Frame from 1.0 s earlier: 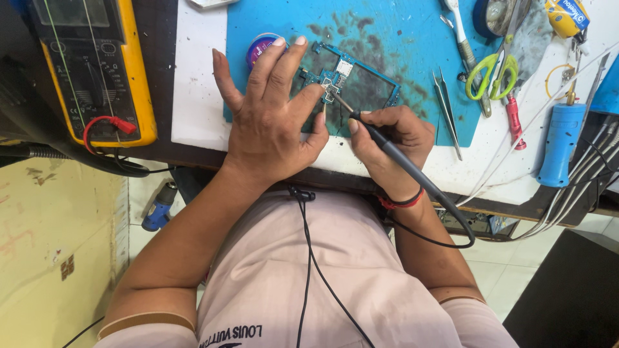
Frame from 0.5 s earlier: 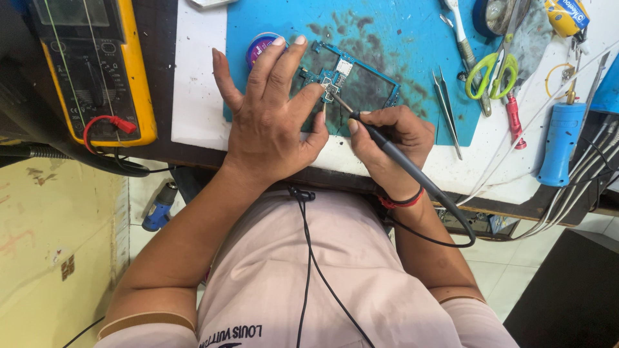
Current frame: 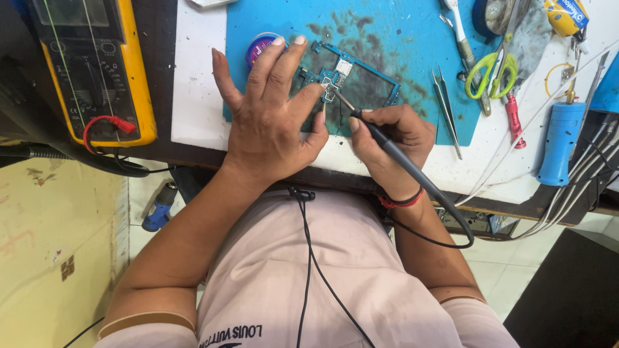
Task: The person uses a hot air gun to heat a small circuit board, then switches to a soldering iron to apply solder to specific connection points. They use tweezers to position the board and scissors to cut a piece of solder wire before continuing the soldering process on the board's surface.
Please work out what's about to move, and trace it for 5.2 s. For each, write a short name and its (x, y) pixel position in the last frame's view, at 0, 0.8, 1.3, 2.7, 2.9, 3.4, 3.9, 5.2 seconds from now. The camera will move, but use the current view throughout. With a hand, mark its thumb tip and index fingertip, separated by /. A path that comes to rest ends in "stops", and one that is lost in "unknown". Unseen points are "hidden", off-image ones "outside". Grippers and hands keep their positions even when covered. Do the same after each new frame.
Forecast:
dark gray soldering iron: (394, 152) (455, 128) (424, 142) (397, 150) (397, 150) (396, 150) hidden (398, 151)
right hand: (356, 121)/(368, 119) (421, 77)/(419, 86) (404, 113)/(399, 100) (354, 119)/(366, 116) stops

